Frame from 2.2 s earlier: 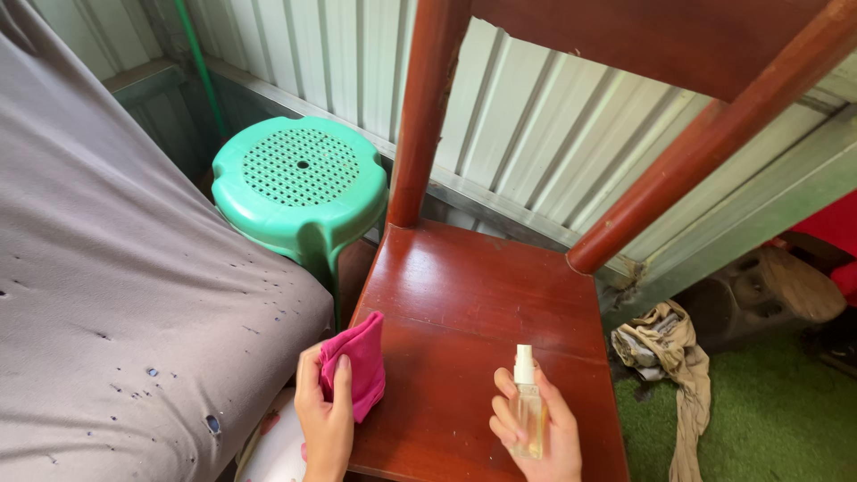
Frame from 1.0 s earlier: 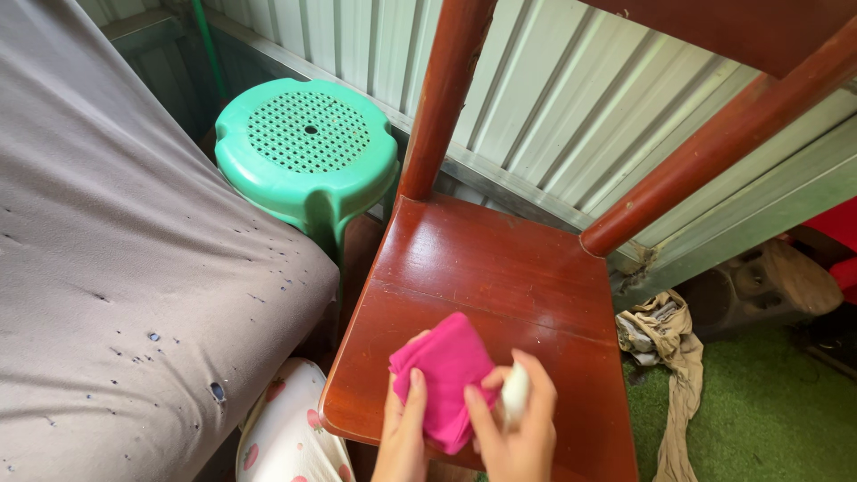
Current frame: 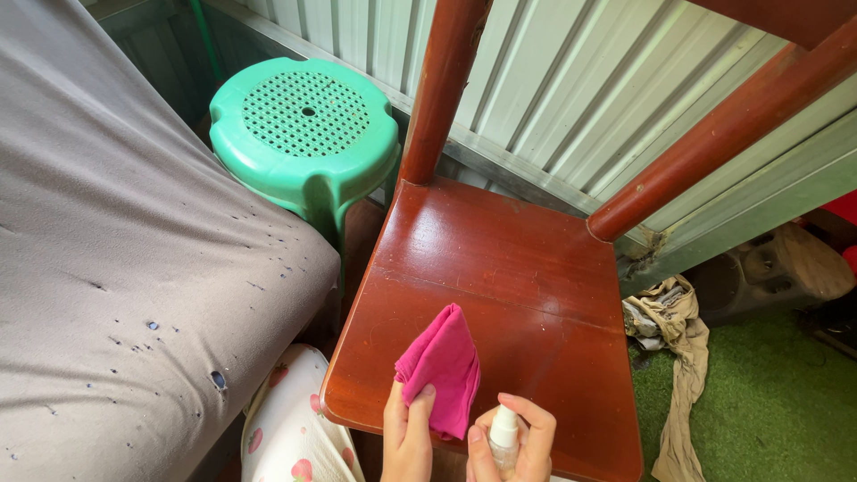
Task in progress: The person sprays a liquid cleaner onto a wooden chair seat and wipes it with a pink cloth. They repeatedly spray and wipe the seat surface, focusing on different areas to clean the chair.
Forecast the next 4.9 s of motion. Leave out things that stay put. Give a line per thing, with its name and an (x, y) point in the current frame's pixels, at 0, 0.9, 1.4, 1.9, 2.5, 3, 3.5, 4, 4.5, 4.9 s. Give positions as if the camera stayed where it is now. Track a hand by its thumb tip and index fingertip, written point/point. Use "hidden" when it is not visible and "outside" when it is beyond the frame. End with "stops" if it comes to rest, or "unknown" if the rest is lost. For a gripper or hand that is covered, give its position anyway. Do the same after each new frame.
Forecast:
pink cloth: (441, 368) (434, 366) (437, 372) (430, 346) (461, 349) (455, 373) (440, 374) (366, 406) (342, 406) (357, 337)
small clear spray bottle: (502, 446) (524, 469) (503, 448) (643, 480) (591, 470) (526, 440) (335, 450) (258, 455) (261, 444) (254, 447)
left hand: (429, 389)/(429, 350) (418, 387)/(423, 357) (418, 392)/(420, 361) (442, 373)/(443, 330) (481, 396)/(483, 345) (479, 443)/(491, 359) (341, 481)/(348, 427) (262, 476)/(274, 440) (269, 460)/(275, 425) (259, 463)/(267, 428)
right hand: (475, 426)/(508, 397) (497, 455)/(531, 421) (477, 442)/(503, 401) (643, 431)/(615, 423) outside/(598, 434) (554, 424)/(539, 387) (421, 414)/(462, 354) (396, 430)/(361, 384) (380, 429)/(337, 395) (387, 371)/(354, 327)

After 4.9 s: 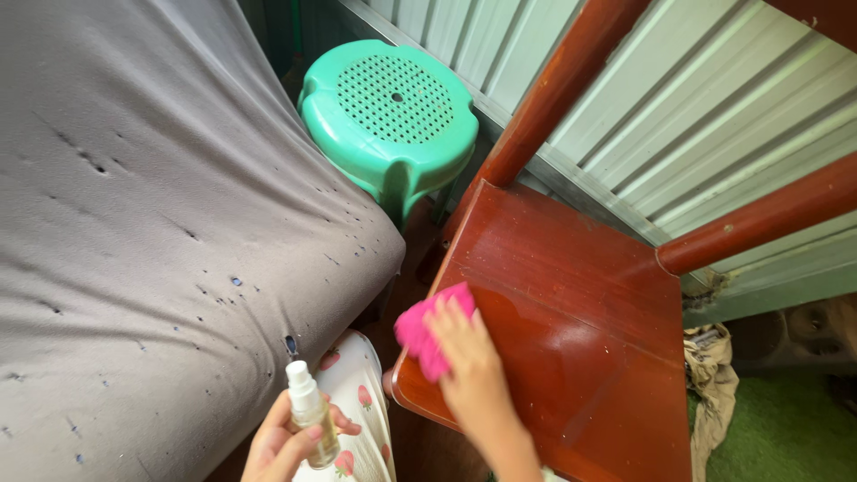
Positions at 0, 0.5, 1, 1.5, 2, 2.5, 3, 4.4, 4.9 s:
pink cloth: (431, 328) (406, 342) (454, 331) (489, 353) (474, 343) (487, 351) (569, 402) (486, 378) (540, 379)
small clear spray bottle: (311, 416) (315, 421) (331, 413) (338, 418) (310, 413) (306, 418) (315, 411) (380, 406) (392, 424)
left hand: (315, 433)/(324, 400) (335, 431)/(316, 415) (356, 418)/(339, 390) (359, 428)/(349, 391) (323, 419)/(323, 416) (330, 417)/(318, 421) (338, 405)/(340, 410) (402, 404)/(397, 394) (413, 426)/(410, 412)
right hand: (453, 367)/(432, 319) (417, 384)/(399, 340) (451, 373)/(447, 328) (487, 385)/(488, 344) (479, 384)/(476, 335) (493, 385)/(478, 338) (568, 433)/(556, 382) (480, 421)/(491, 361) (538, 414)/(542, 371)

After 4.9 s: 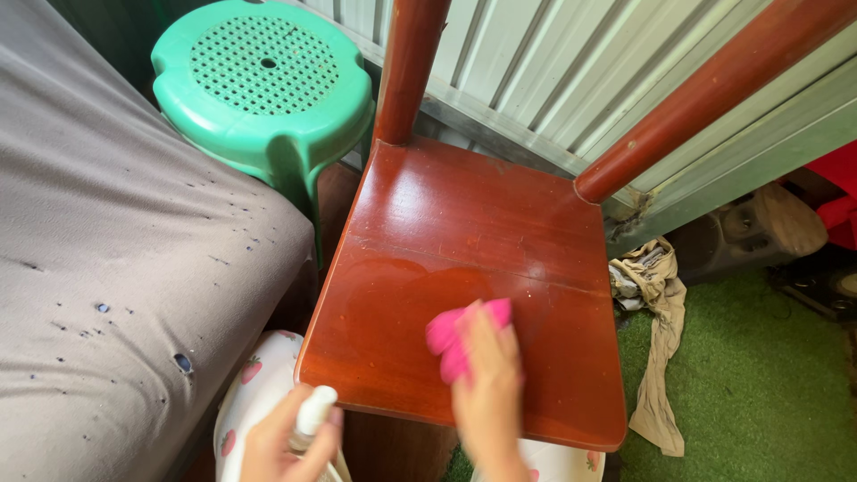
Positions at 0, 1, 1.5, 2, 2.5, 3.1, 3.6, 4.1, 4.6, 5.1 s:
pink cloth: (465, 336) (531, 353) (503, 365) (447, 379) (361, 403) (342, 407) (328, 379) (393, 316) (501, 406) (514, 423)
small clear spray bottle: (309, 420) (410, 442) (323, 440) (277, 434) (245, 450) (247, 444) (278, 439) (289, 428) (372, 428) (423, 444)
left hand: (334, 417)/(328, 403) (428, 446)/(418, 418) (343, 436)/(338, 417) (301, 428)/(296, 413) (270, 433)/(265, 416) (271, 431)/(265, 410) (303, 430)/(295, 410) (312, 423)/(308, 406) (405, 435)/(394, 401) (458, 449)/(448, 428)
right hand: (468, 371)/(465, 328) (536, 388)/(536, 334) (519, 400)/(500, 344) (461, 405)/(442, 355) (379, 425)/(351, 371) (357, 433)/(324, 385) (340, 415)/(308, 369) (409, 348)/(383, 303) (524, 407)/(532, 370) (574, 408)/(543, 388)

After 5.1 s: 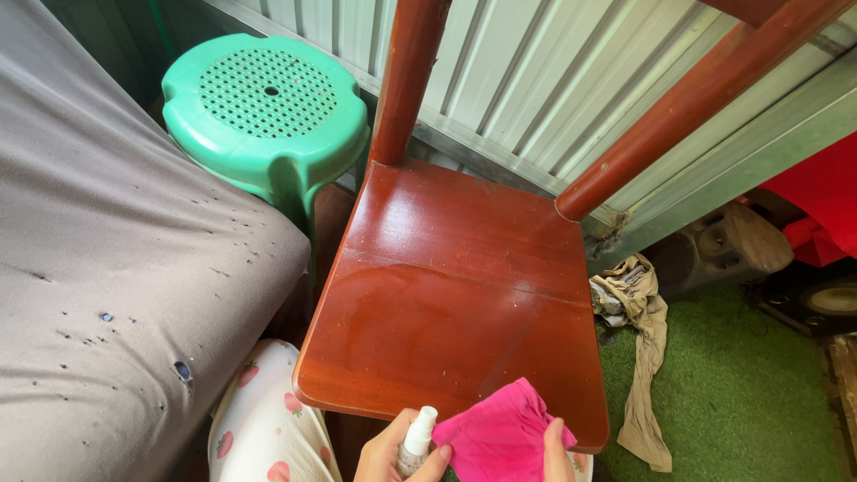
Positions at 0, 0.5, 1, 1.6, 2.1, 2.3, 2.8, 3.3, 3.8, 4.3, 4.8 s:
pink cloth: (503, 431) (546, 424) (536, 415) (534, 406) (529, 400) (529, 398) (609, 417) (533, 386) (500, 380) (522, 333) (544, 310)
small clear spray bottle: (415, 445) (458, 448) (476, 398) (509, 402) (503, 422) (501, 430) (461, 398) (440, 353) (432, 359) stops
left hand: (448, 449)/(439, 429) (484, 454)/(482, 406) (478, 425)/(494, 360) (507, 432)/(530, 376) (502, 453)/(521, 399) (496, 461)/(515, 411) (473, 415)/(481, 354) (462, 359)/(448, 312) (453, 359)/(434, 316) (456, 359)/(438, 316) (456, 362)/(440, 320)
right hand: (560, 414)/(532, 398) (566, 421)/(552, 400) (569, 412)/(546, 393) (571, 407)/(540, 383) (570, 403)/(535, 380) (570, 402)/(534, 376) (644, 432)/(628, 403) (516, 416)/(528, 370) (482, 414)/(486, 367) (497, 356)/(509, 320) (519, 319)/(533, 293)

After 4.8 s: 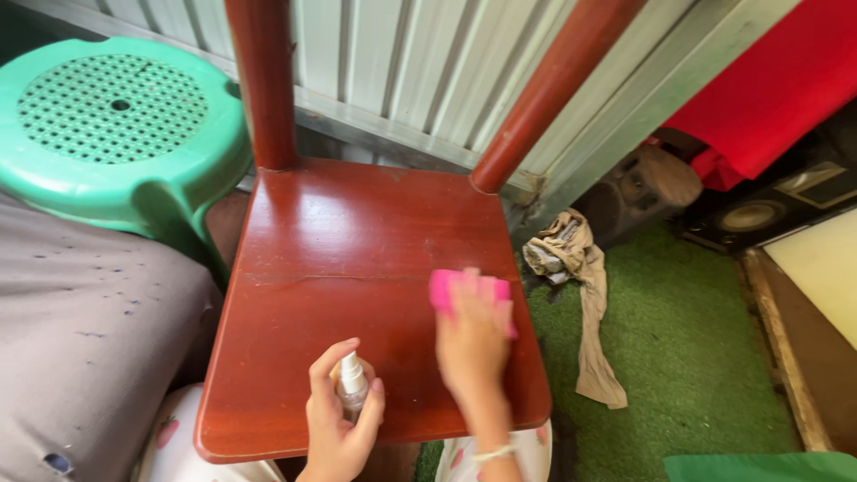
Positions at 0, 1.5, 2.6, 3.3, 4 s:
pink cloth: (469, 300) (512, 413) (526, 354) (462, 373) (467, 382)
small clear spray bottle: (352, 388) (358, 389) (353, 393) (351, 388) (168, 449)
left hand: (377, 382)/(349, 343) (379, 384)/(354, 343) (379, 386)/(351, 347) (375, 381)/(345, 341) (197, 429)/(122, 394)
right hand: (445, 315)/(455, 284) (479, 440)/(506, 390) (533, 369)/(539, 332) (464, 412)/(436, 357) (465, 410)/(439, 364)

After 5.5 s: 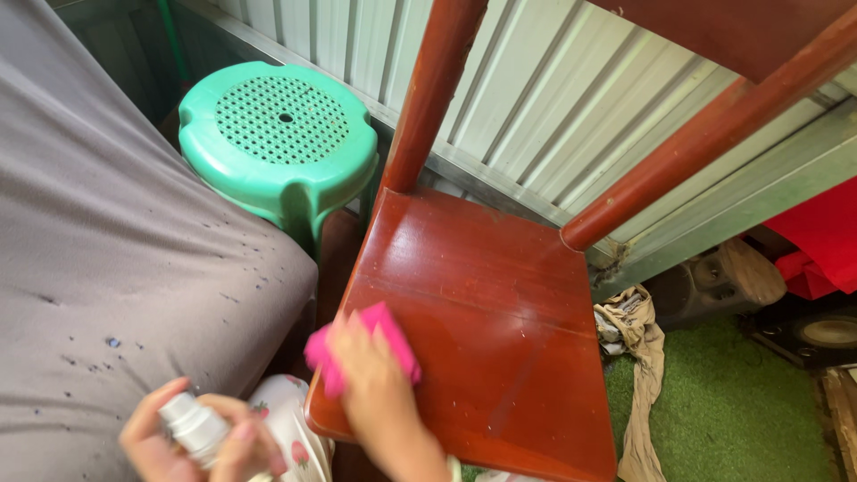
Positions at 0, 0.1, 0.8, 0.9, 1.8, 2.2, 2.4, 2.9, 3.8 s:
pink cloth: (362, 348) (370, 415) (404, 415) (407, 428) (566, 324) (539, 337) (552, 333) (502, 387) (530, 374)
small clear spray bottle: (212, 436) (253, 410) (328, 388) (322, 383) (341, 367) (340, 365) (343, 365) (361, 377) (515, 367)
left hand: (246, 421)/(176, 388) (280, 397)/(220, 358) (336, 358)/(289, 331) (333, 359)/(288, 332) (357, 351)/(314, 317) (356, 346)/(315, 313) (357, 351)/(317, 317) (380, 359)/(347, 320) (512, 394)/(523, 349)
right hand: (357, 375)/(338, 338) (354, 441)/(342, 408) (372, 409)/(381, 380) (400, 433)/(406, 407) (577, 350)/(561, 310) (543, 370)/(522, 330) (561, 354)/(547, 322) (504, 412)/(494, 370) (548, 366)/(528, 350)

